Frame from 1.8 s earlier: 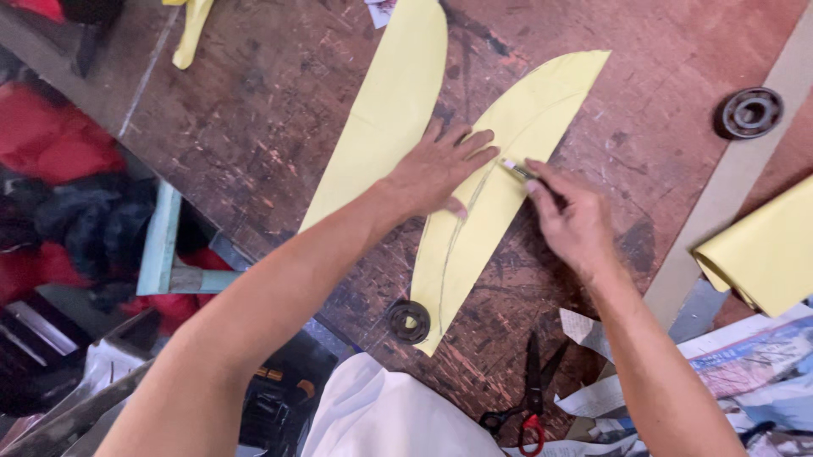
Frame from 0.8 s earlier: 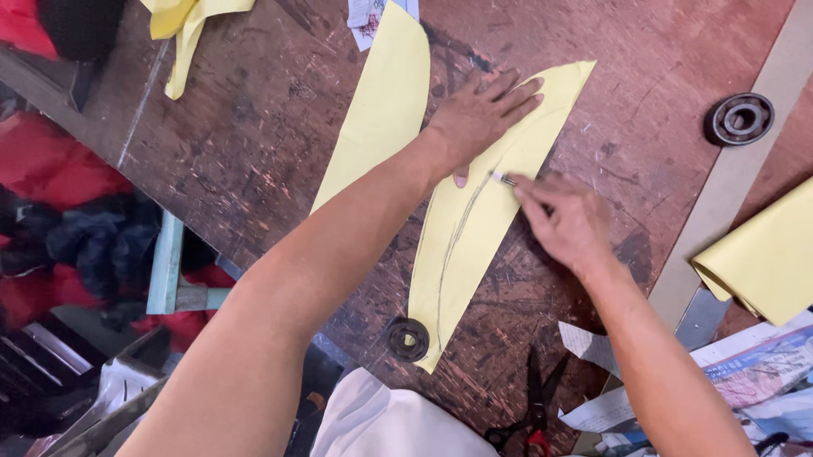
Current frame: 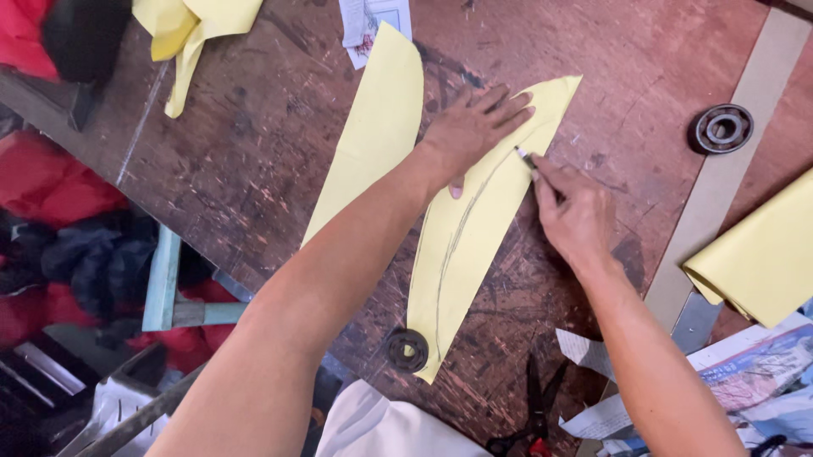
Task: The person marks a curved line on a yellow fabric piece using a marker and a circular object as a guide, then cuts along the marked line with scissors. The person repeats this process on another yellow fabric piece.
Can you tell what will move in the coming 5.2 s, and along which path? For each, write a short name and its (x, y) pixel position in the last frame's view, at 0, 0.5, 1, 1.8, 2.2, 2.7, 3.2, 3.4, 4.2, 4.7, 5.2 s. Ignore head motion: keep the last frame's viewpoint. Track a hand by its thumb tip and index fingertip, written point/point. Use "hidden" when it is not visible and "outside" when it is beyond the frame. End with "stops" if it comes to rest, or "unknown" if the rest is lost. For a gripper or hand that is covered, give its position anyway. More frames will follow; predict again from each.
black marker pen: (531, 164) (556, 137) (561, 139) (539, 144) (517, 165) (489, 214) (459, 285) (461, 273) (458, 356) (515, 341) (640, 255)
left hand: (446, 194)/(531, 108) (442, 190)/(527, 105) (446, 193)/(535, 106) (446, 194)/(539, 102) (446, 193)/(539, 103) (448, 193)/(542, 102) (447, 190)/(542, 102) (449, 187)/(542, 102) (453, 179)/(548, 101) (454, 210)/(467, 162) (411, 191)/(416, 167)
right hand: (542, 175)/(538, 156) (558, 154)/(560, 137) (566, 153)/(573, 136) (543, 161)/(545, 145) (525, 185)/(523, 171) (493, 224)/(487, 215) (473, 291)/(461, 281) (471, 284)/(462, 271) (467, 359)/(459, 350) (524, 353)/(519, 334) (622, 271)/(629, 254)

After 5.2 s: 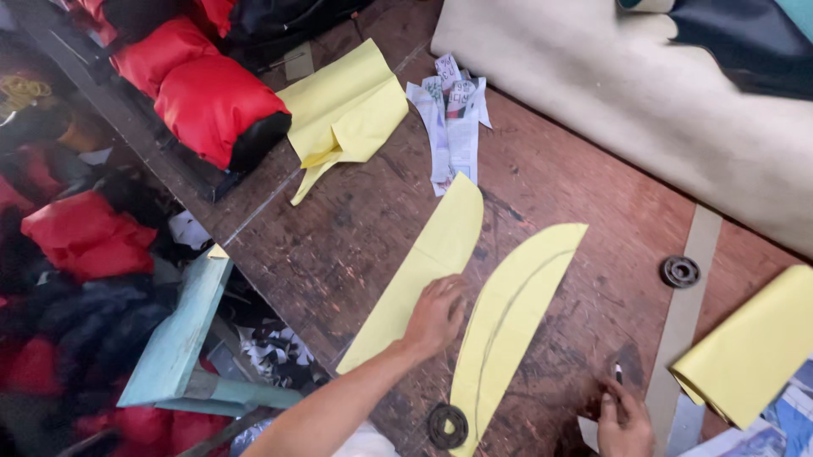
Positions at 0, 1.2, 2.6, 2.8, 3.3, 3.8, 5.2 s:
curved newspaper pattern strip: hidden (621, 238) (611, 429) (566, 408) (571, 383) (561, 367) (599, 387)
left hand: (462, 305)/(467, 288) (557, 329)/(577, 337) (518, 390)/(527, 395) (494, 388)/(503, 387) (509, 375)/(522, 364) (535, 310)/(549, 270) (463, 387)/(472, 371)
right hand: (606, 393)/(610, 379) (590, 377)/(636, 335) (577, 448)/(550, 411) (516, 427)/(525, 413) (509, 424)/(512, 418) (510, 407)/(513, 405) (617, 439)/(626, 453)

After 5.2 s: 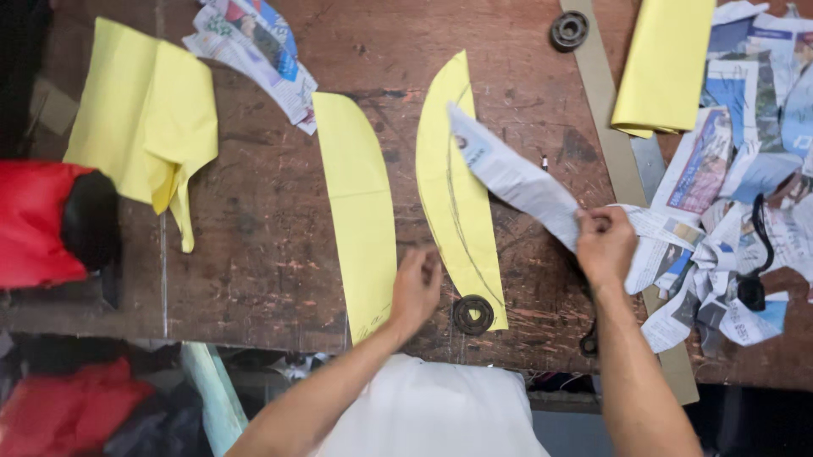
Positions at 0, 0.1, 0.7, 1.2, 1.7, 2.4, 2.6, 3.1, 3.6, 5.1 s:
black marker pen: (545, 164) (545, 164) (545, 164) (545, 164) (545, 164) (545, 164) (546, 170) (490, 261) (481, 264) (583, 163)
dark ball bearing: (473, 315) (473, 315) (473, 315) (480, 320) (544, 295) (632, 238) stops
curved newspaper pattern strip: (518, 180) (534, 177) (586, 216) (565, 212) stops
left hand: (439, 267)/(439, 249) (443, 305)/(445, 291) (459, 329)/(466, 296) (468, 319)/(471, 290) (477, 314)/(474, 293) (482, 312)/(481, 285) (485, 312)/(479, 283) (480, 303)/(472, 266) (480, 302)/(471, 264) (511, 297)/(477, 260)
right hand: (579, 214)/(592, 218) (598, 218)/(610, 222) (605, 271)/(616, 263) (478, 353)/(472, 317) (541, 320)/(550, 286) (579, 217)/(599, 204) (534, 188)/(555, 178) (498, 261)/(484, 253) (490, 256)/(479, 250) (513, 97)/(518, 78)

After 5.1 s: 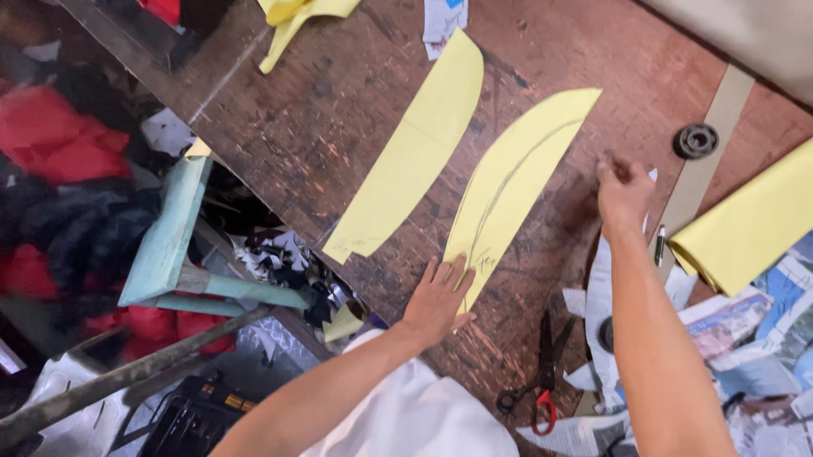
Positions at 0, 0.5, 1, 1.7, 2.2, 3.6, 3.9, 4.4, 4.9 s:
yellow fabric piece with drawn curve: (511, 188) (503, 190) (503, 187) (543, 176) (488, 320) (459, 349) (456, 344) (465, 308) (482, 260)
yellow fabric piece with notched end: (415, 150) (415, 150) (415, 150) (415, 150) (415, 150) (478, 206) (473, 208) (380, 134) (361, 124)
left hand: (472, 319)/(470, 269) (477, 311)/(472, 262) (480, 311)/(472, 262) (484, 299)/(479, 254) (473, 305)/(486, 267) (445, 225)/(439, 183) (445, 224)/(436, 186) (364, 153)/(356, 98) (495, 210)/(515, 165)
right hand: (601, 168)/(616, 157) (564, 133)/(580, 92) (563, 131)/(556, 107) (637, 176)/(661, 153) (483, 403)/(486, 407) (412, 424)/(416, 422) (411, 419)/(413, 418) (424, 378)/(429, 376) (443, 343)/(447, 346)

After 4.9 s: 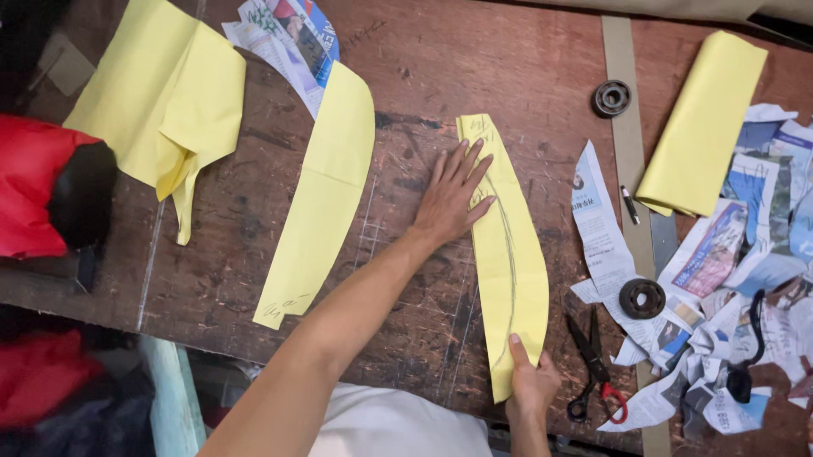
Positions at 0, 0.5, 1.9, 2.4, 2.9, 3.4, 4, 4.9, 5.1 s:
left hand: (492, 204)/(486, 157) (492, 205)/(477, 147) (488, 204)/(467, 145) stops
right hand: (515, 340)/(519, 339) (538, 294)/(550, 289) (494, 155)/(498, 152) (496, 145)/(497, 142) (497, 144)/(499, 141) (497, 146)/(498, 143) (499, 153)/(502, 149) (516, 209)/(522, 199) (531, 185)/(538, 176)

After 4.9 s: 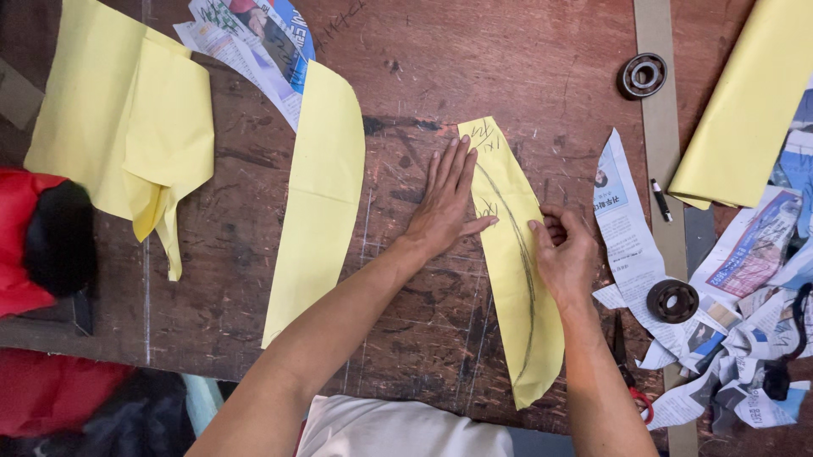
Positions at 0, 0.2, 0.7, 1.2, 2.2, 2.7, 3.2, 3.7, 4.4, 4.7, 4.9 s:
shiny steel ball bearing: (643, 76) (643, 76) (628, 76) (486, 196) (474, 209) stops
left hand: (495, 225)/(471, 148) (496, 223)/(469, 147) (492, 232)/(465, 148) (475, 234)/(470, 144) (521, 368)/(533, 339) (516, 387)/(531, 342) (513, 377)/(527, 343) (512, 378)/(526, 344) (510, 378)/(524, 344) (511, 373)/(524, 344) (511, 369)/(524, 344)
right hand: (534, 224)/(543, 210) (554, 194)/(563, 182) (604, 88)/(643, 50) (467, 219)/(493, 160) (547, 390)/(552, 387) (528, 389)/(550, 389) (537, 399)/(551, 391) (544, 393)/(555, 381) (542, 384)/(546, 384) (538, 383)/(544, 379) (530, 380)/(539, 377)

